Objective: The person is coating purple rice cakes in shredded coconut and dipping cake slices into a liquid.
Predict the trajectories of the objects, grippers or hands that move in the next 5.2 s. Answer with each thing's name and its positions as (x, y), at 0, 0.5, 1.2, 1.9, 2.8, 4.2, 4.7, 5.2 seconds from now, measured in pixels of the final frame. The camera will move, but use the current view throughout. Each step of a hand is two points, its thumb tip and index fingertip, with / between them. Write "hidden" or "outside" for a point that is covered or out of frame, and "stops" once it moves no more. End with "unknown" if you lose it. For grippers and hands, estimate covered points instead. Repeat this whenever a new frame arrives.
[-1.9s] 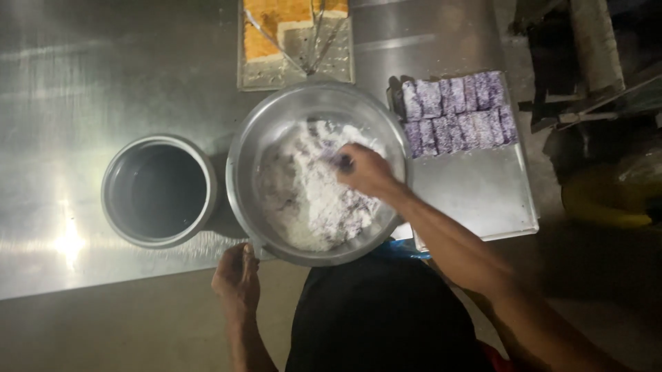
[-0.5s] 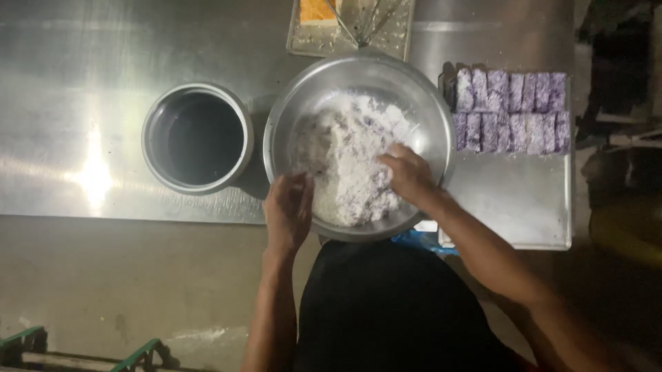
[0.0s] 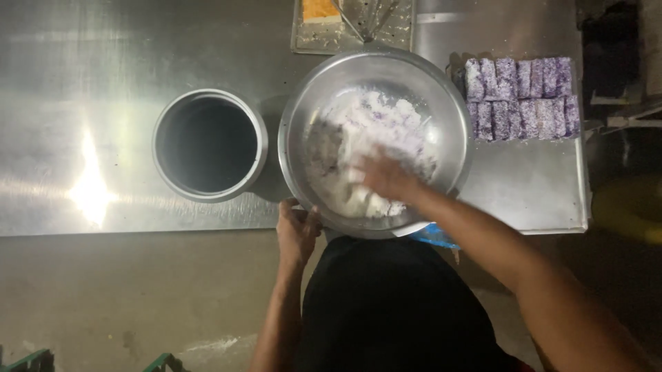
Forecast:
metal tongs: (365, 19) (365, 19) (365, 19) (365, 19) (369, 5) (359, 18) (356, 22) (354, 24)
coconut-coated purple cake piece: hidden hidden (383, 124) (385, 161) hidden hidden hidden hidden
left hand: (315, 207)/(300, 202) (309, 197)/(285, 184) (397, 164)/(383, 133) (364, 150)/(369, 135) (269, 295)/(262, 296) unknown
right hand: (366, 182)/(347, 184) (378, 155)/(385, 154) (389, 123)/(370, 130) (372, 170)/(376, 145) (361, 34)/outside (377, 35)/(375, 1) (374, 33)/(375, 19) (373, 35)/(373, 18)

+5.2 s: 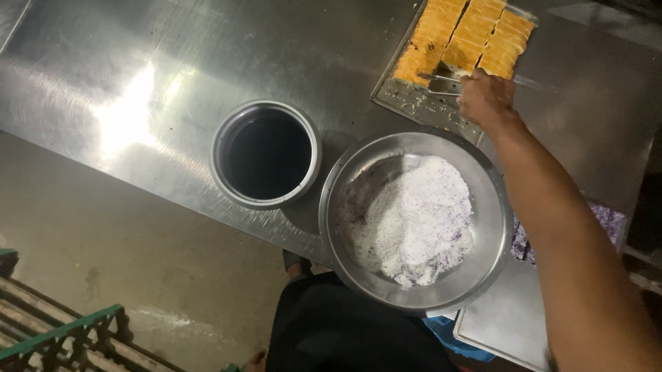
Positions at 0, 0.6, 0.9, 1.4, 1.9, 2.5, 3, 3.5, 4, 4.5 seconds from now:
metal tongs: (447, 86) (436, 85) (443, 87) (436, 92) (277, 152) (269, 163) stops
cake slice: (411, 79) (411, 81) (418, 83) (412, 70) (275, 143) (291, 155) hidden hidden hidden (272, 154)
left hand: (278, 354)/(278, 357) (256, 343)/(266, 338) (258, 346)/(271, 334) (249, 305)/(248, 308) (235, 316)/(230, 318) (206, 190)/(215, 185) (216, 197)/(217, 197) (205, 201)/(212, 199) (186, 252)/(188, 251) (221, 302)/(217, 304)
right hand: (459, 102)/(465, 87) (450, 107)/(455, 86) (459, 103)/(468, 98) (450, 112)/(459, 101) (303, 160)/(307, 152) (298, 163)/(295, 159) (298, 169)/(297, 164) (298, 172)/(300, 168) (296, 170)/(298, 166) (293, 182)/(299, 166)

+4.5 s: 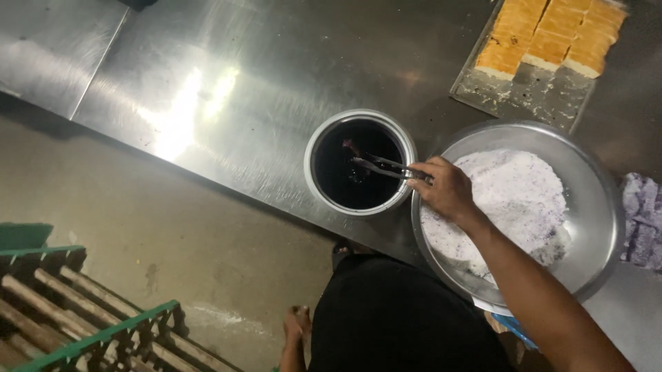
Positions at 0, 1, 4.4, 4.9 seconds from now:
metal tongs: (391, 168) (395, 165) (586, 101) (501, 162)
cake slice: (355, 158) (356, 149) (511, 192) (511, 192)
cake slice: hidden hidden (549, 76) (459, 140)
right hand: (408, 184)/(411, 168) (410, 184)/(414, 168) (593, 121)/(602, 111) (522, 180)/(527, 163)

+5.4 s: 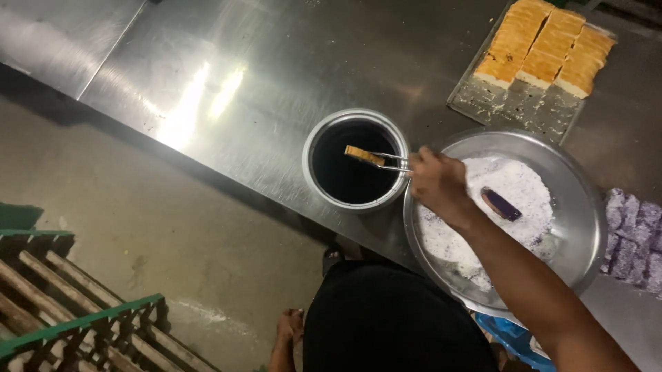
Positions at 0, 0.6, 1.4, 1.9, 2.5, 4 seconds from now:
metal tongs: (393, 162) (376, 166) (377, 166) (376, 167) (404, 157) (407, 182)
cake slice: (364, 156) hidden hidden (351, 160) (365, 131) (369, 165)
left hand: (301, 309)/(304, 310) (298, 308)/(297, 310) (297, 304)/(298, 306) (298, 302)/(297, 305) (301, 301)/(302, 302) (303, 292)/(302, 293)
right hand: (417, 172)/(417, 167) (399, 174)/(398, 167) (402, 174)/(402, 169) (397, 178)/(398, 168) (415, 178)/(421, 159) (425, 202)/(432, 185)

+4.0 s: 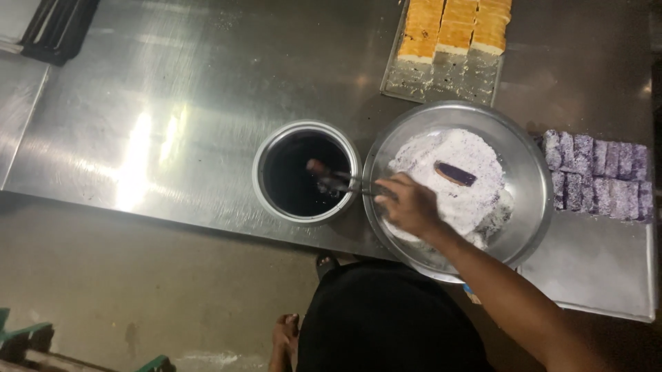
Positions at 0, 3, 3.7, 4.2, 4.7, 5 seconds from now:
metal tongs: (357, 185) (426, 104) (348, 170) (345, 172) (345, 173) (353, 177)
cake slice: (323, 176) (472, 165) stops
cake slice: hidden (384, 101) (331, 175) (324, 175) stops
right hand: (379, 200)/(380, 182) (445, 117)/(446, 99) (367, 174)/(365, 165) (368, 171)/(367, 166) (366, 178)/(369, 170) (373, 185)/(372, 170)

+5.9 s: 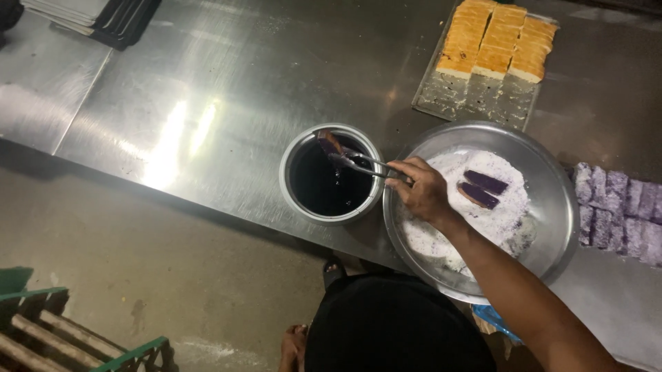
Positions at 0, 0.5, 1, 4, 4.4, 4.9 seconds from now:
metal tongs: (370, 165) (366, 182) (382, 186) (469, 106) (373, 165) (364, 170)
cake slice: (332, 148) (330, 171) (343, 174) (453, 166) stops
cake slice: hidden hidden hidden (425, 98) (349, 167) (348, 171)
right hand: (388, 182)/(390, 163) (385, 196)/(386, 179) (401, 202)/(401, 186) (486, 119)/(490, 104) (394, 177)/(395, 165) (385, 175)/(384, 169)

